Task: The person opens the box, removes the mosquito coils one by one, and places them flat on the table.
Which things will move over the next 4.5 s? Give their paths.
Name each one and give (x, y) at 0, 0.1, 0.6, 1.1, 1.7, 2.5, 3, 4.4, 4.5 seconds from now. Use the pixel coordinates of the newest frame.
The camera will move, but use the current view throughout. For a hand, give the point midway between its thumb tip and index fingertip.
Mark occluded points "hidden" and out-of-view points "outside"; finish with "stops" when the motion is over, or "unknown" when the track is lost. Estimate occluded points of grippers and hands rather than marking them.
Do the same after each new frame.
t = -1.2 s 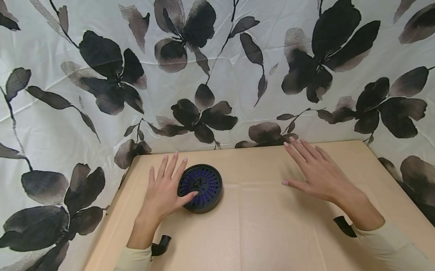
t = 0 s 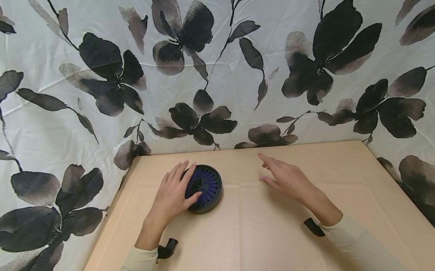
black slotted round lid: (200, 187) (200, 187) (200, 187) (200, 187) (200, 187) (200, 187) (198, 188) (185, 186) (184, 185)
left hand: (196, 180) (196, 180) (195, 182) (192, 185) (192, 183) (192, 187) (191, 185) (175, 180) (173, 180)
right hand: (260, 167) (257, 168) (243, 176) (231, 184) (223, 186) (217, 190) (215, 187) stops

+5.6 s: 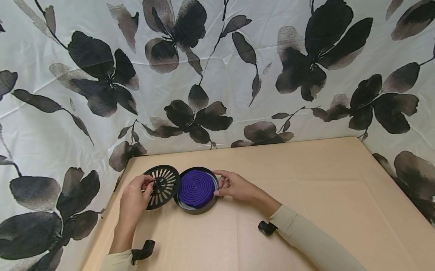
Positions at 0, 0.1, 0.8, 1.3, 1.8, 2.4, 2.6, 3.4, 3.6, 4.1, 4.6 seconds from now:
black slotted round lid: (160, 187) (159, 187) (153, 190) (151, 194) (151, 197) stops
left hand: (148, 183) (147, 184) (143, 187) (142, 191) (143, 194) (141, 186) (150, 183) (173, 179) stops

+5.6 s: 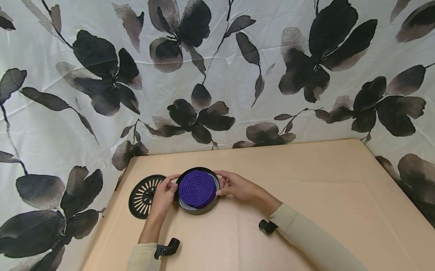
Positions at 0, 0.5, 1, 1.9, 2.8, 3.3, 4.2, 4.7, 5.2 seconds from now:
right hand: (213, 183) (212, 182) (210, 176) (202, 175) (202, 176) (201, 177) (201, 177) (201, 185) (204, 187)

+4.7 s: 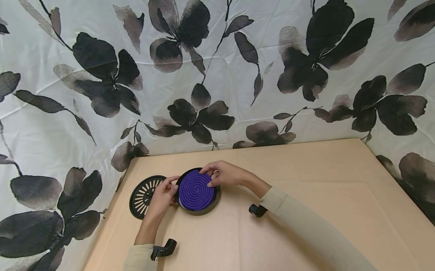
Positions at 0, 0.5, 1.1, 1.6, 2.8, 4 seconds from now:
purple mosquito coil: (197, 190) (198, 189) (201, 183) (199, 185) (209, 179) (223, 165)
right hand: (202, 181) (204, 183) (205, 179) (204, 179) (216, 172) (229, 158)

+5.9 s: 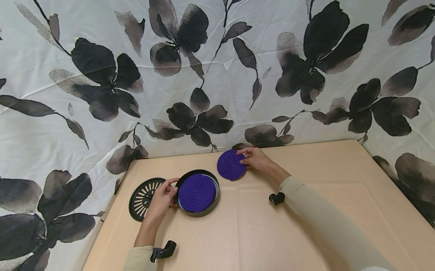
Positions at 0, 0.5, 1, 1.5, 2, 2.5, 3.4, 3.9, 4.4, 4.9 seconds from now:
right hand: (238, 159) (240, 160) (244, 160) (239, 162) (230, 165) (221, 170) (207, 181) (204, 183) stops

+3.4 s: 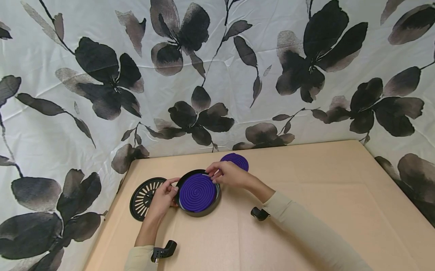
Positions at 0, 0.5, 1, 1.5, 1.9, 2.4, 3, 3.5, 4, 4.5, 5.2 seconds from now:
purple mosquito coil: (198, 193) (198, 193) (198, 193) (197, 192) (196, 192) (196, 192) (195, 192) (196, 192) (198, 190) (203, 185) (216, 180)
right hand: (209, 178) (206, 180) (206, 179) (205, 178) (204, 180) (202, 185) (201, 188) (202, 188) (204, 185) (211, 179) (225, 175)

